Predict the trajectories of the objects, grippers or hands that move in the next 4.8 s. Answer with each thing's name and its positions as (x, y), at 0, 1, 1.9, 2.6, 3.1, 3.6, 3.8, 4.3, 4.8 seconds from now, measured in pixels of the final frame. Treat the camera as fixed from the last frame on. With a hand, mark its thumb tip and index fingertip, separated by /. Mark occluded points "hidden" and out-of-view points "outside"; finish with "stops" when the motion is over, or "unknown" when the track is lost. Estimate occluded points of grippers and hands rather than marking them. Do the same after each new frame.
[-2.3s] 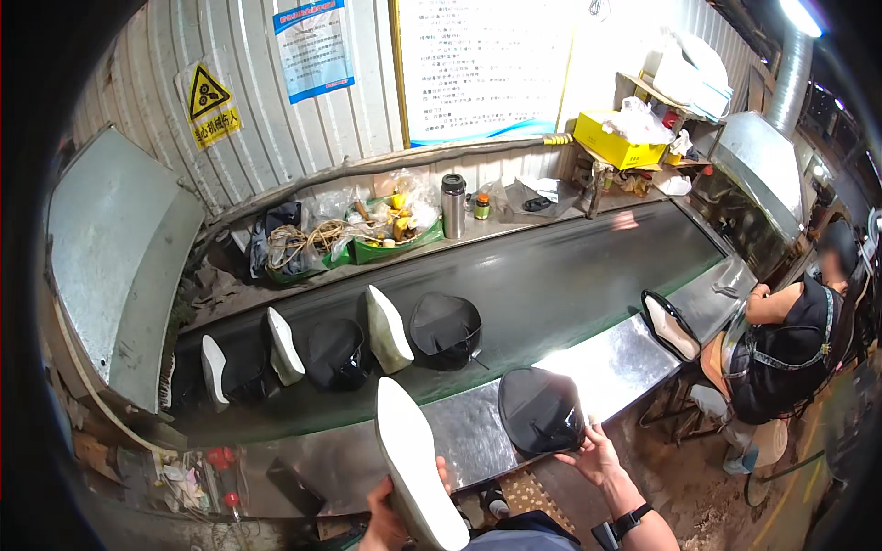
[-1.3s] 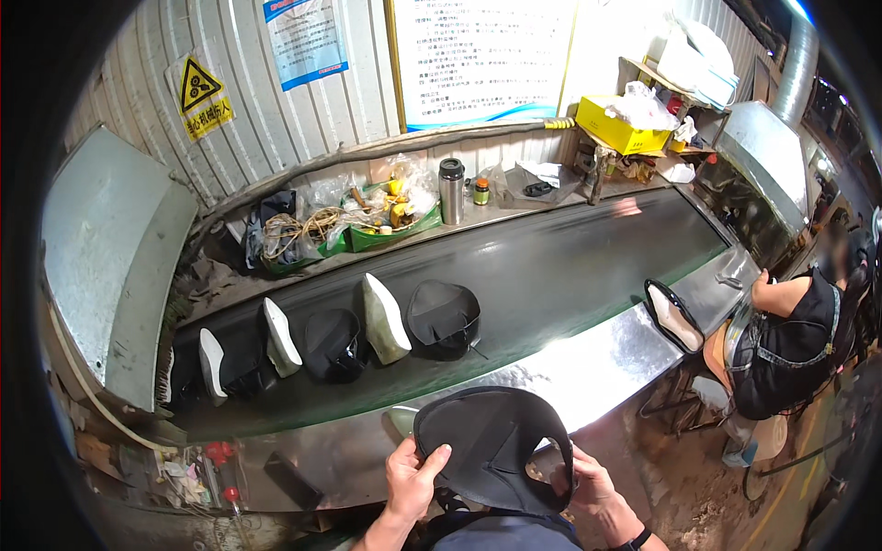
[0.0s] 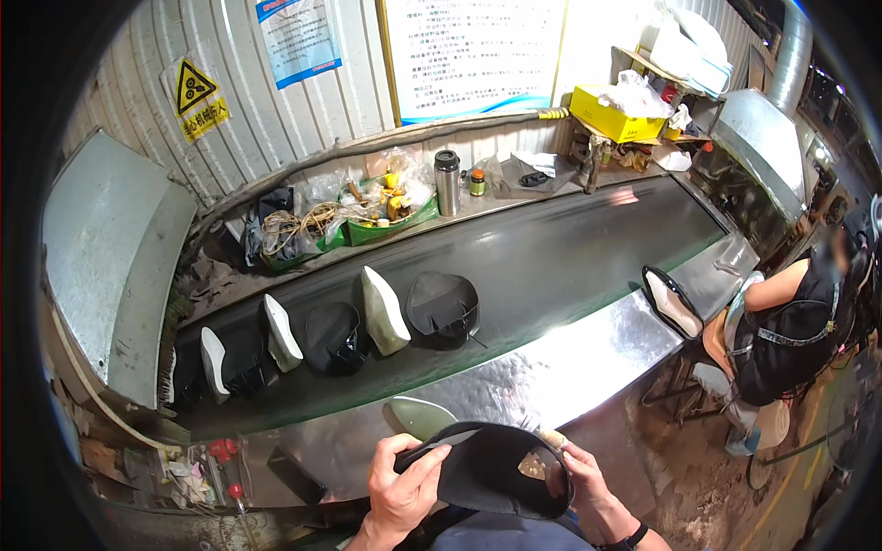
green shoe last with white insole: (422, 417) (422, 417) (476, 454) outside hidden hidden hidden hidden hidden
black patent shoe upper: (485, 470) (479, 445) (452, 448) (364, 549) outside hidden hidden hidden outside
left hand: (438, 460)/(444, 447) (382, 399)/(403, 400) (433, 409)/(409, 410) (285, 529)/(297, 527) unknown
right hand: (565, 457)/(545, 436) (543, 472)/(541, 446) (489, 489)/(486, 452) (378, 530)/(366, 510) outside unknown

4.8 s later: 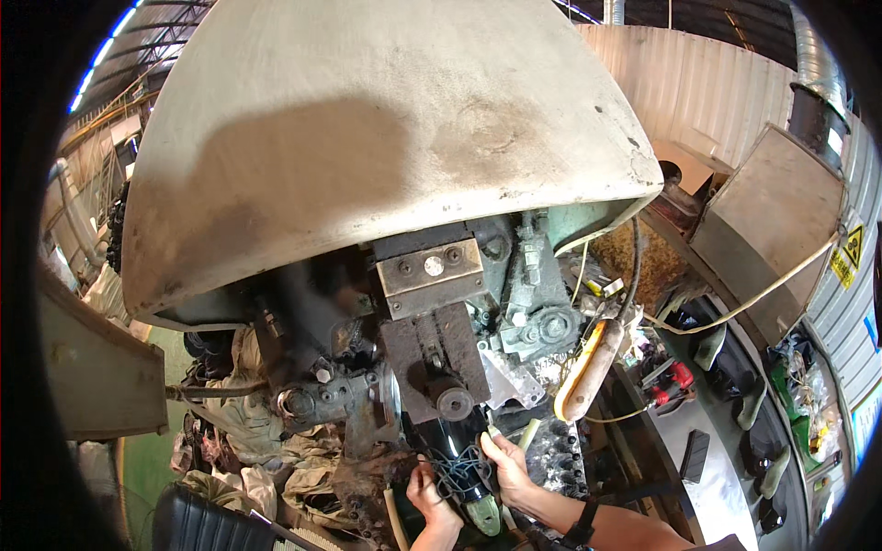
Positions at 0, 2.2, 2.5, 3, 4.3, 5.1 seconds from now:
black patent shoe upper: (772, 512) (772, 512) (772, 512) (770, 521) outside outside
left hand: (419, 460)/(434, 463) (628, 547)/(631, 523) (675, 538)/(676, 522) (738, 512)/(735, 503) (779, 538)/(780, 529) (756, 507)/(743, 527)
right hand: (483, 433)/(480, 436) (620, 474)/(600, 480) (739, 521)/(741, 522) (770, 539)/(767, 547) unknown

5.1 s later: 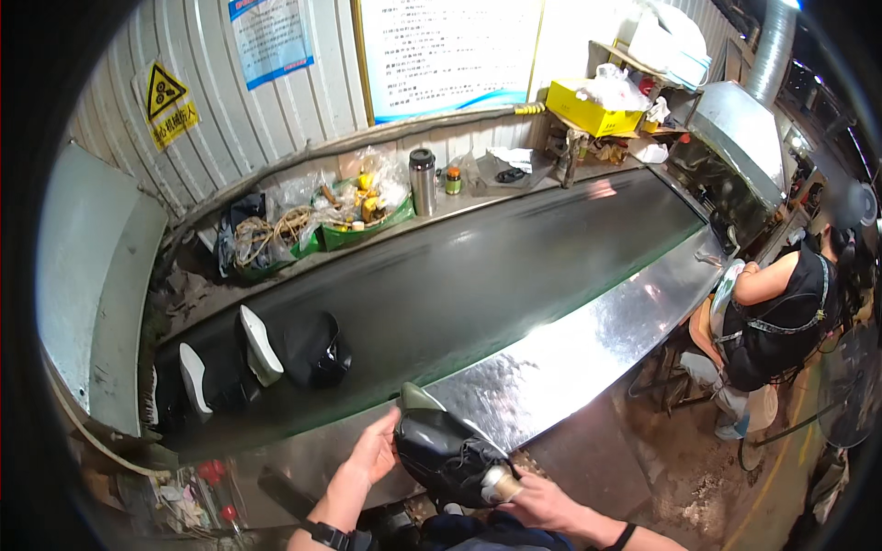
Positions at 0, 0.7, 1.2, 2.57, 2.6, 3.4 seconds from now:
green shoe last with white insole: (419, 399) (479, 484) (470, 480) hidden hidden hidden
black patent shoe upper: (452, 457) (447, 446) (434, 449) hidden hidden hidden
left hand: (387, 407)/(417, 422) (423, 407)/(396, 404) (406, 413)/(393, 409) unknown
right hand: (510, 504)/(508, 497) (472, 501)/(479, 468) (471, 497)/(469, 456) unknown

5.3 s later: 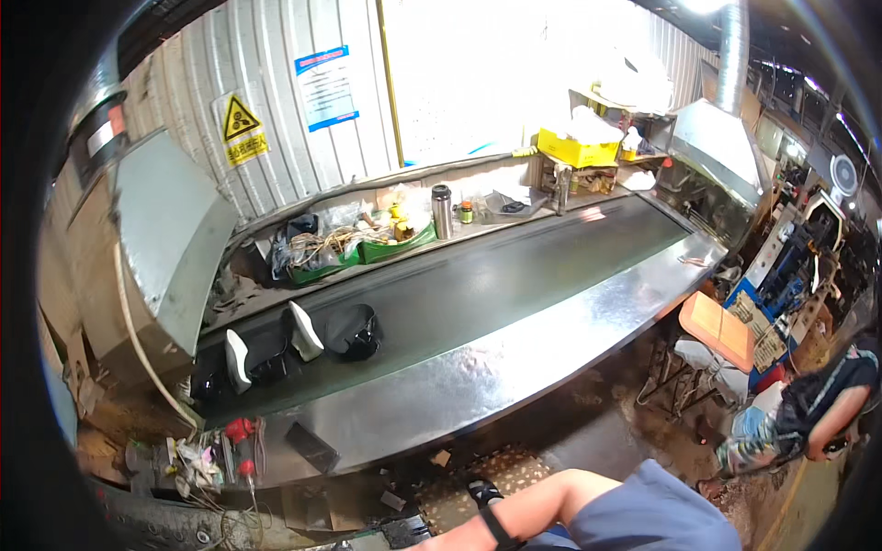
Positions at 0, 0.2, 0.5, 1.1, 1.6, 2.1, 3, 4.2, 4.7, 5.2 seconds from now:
green shoe last with white insole: hidden (395, 473) (444, 401) (410, 432) (431, 421) hidden hidden (609, 309) stops
black patent shoe upper: hidden (336, 487) (386, 430) (416, 410) (442, 402) (554, 364) hidden (607, 300) stops
green shoe last with white insole: hidden hidden hidden hidden hidden hidden outside outside (339, 546) (356, 524)
black patent shoe upper: hidden hidden hidden hidden hidden hidden hidden outside (277, 520) (300, 491)
left hand: outside (262, 494)/(261, 477) (279, 417)/(316, 401) (324, 387)/(361, 367) (363, 386)/(387, 375) (395, 464)/(389, 460) outside outside (305, 534)/(288, 520) (322, 513)/(313, 492)
right hand: outside (419, 508)/(394, 444) (460, 415)/(436, 416) (479, 409)/(449, 430) (492, 394)/(464, 409) (560, 337)/(548, 346) unknown

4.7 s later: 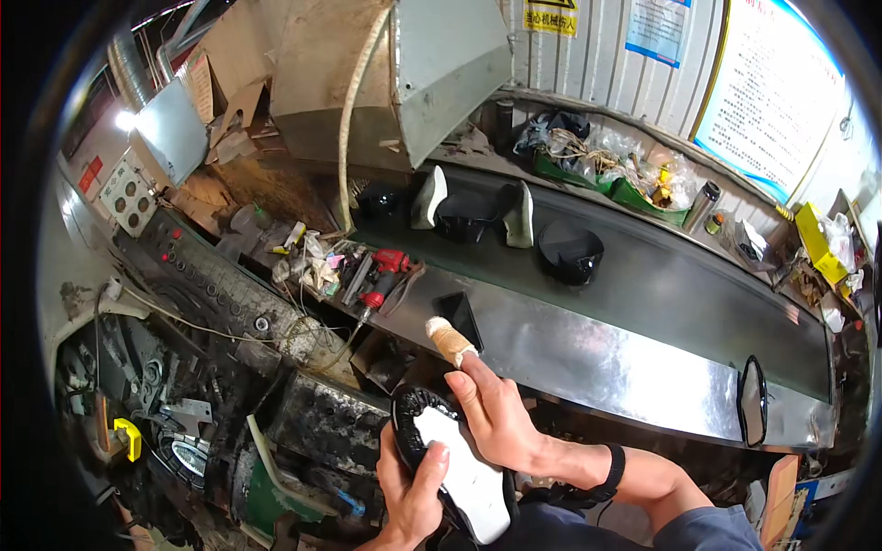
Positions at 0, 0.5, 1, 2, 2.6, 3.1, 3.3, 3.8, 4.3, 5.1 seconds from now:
green shoe last with white insole: (462, 472) (496, 461) (661, 391) (709, 396) stops
black patent shoe upper: (413, 410) (468, 396) (685, 375) (721, 388) stops
green shoe last with white insole: (520, 216) (520, 216) (520, 216) (520, 216) (524, 209) (582, 257) (595, 318) (688, 295) stops
black patent shoe upper: (571, 252) (571, 252) (571, 252) (571, 252) (609, 304) (643, 365) (642, 363) (620, 356) (622, 386) (621, 407)
left hand: (440, 445)/(420, 414) (475, 432)/(474, 401) (534, 419)/(534, 416) (529, 442)/(534, 446) (530, 255)/(505, 234) (533, 312)/(549, 292) (570, 401)/(575, 398) (599, 323)/(594, 313) (594, 354)/(585, 338) (596, 370)/(592, 356)
right hand: (449, 380)/(452, 363) (508, 416)/(496, 368) (706, 387)/(733, 360) (594, 288)/(623, 287) (628, 345)/(642, 332) (669, 418)/(659, 410) (664, 416)/(658, 417) (672, 397)/(662, 374) (660, 371)/(663, 319) (662, 378)/(658, 333)

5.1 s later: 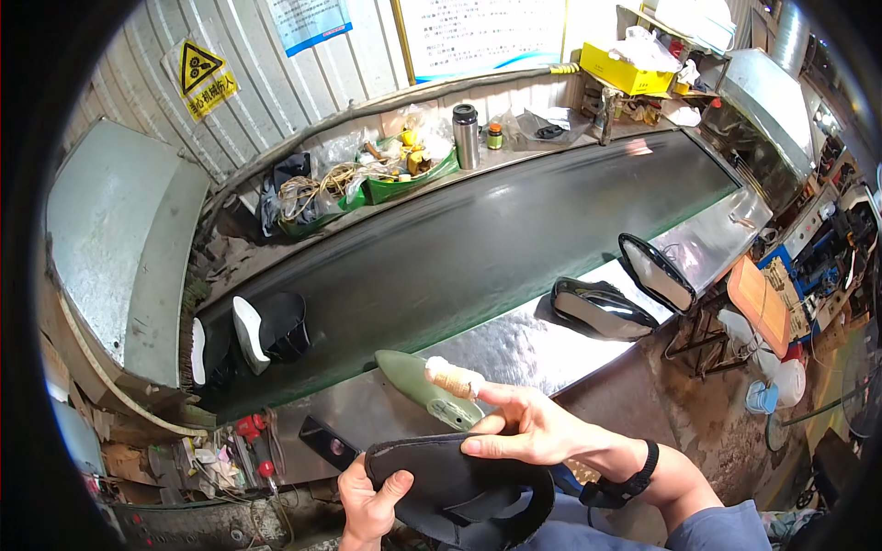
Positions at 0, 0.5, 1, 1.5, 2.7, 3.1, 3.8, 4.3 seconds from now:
black patent shoe upper: (459, 490) (454, 484) (438, 472) (404, 434) hidden (455, 397) (446, 421) (447, 426)
left hand: (409, 473)/(402, 453) (409, 467)/(402, 449) (390, 458)/(384, 441) (344, 422)/(348, 413) (636, 330)/(648, 328) (356, 366)/(363, 360) (342, 400)/(347, 389) (335, 397)/(340, 388)
right hand: (472, 451)/(445, 389) (445, 448)/(432, 388) (452, 435)/(442, 376) (500, 441)/(474, 427) (472, 423)/(461, 406) (523, 465)/(517, 465) (528, 479)/(533, 479) (530, 484)/(540, 486)

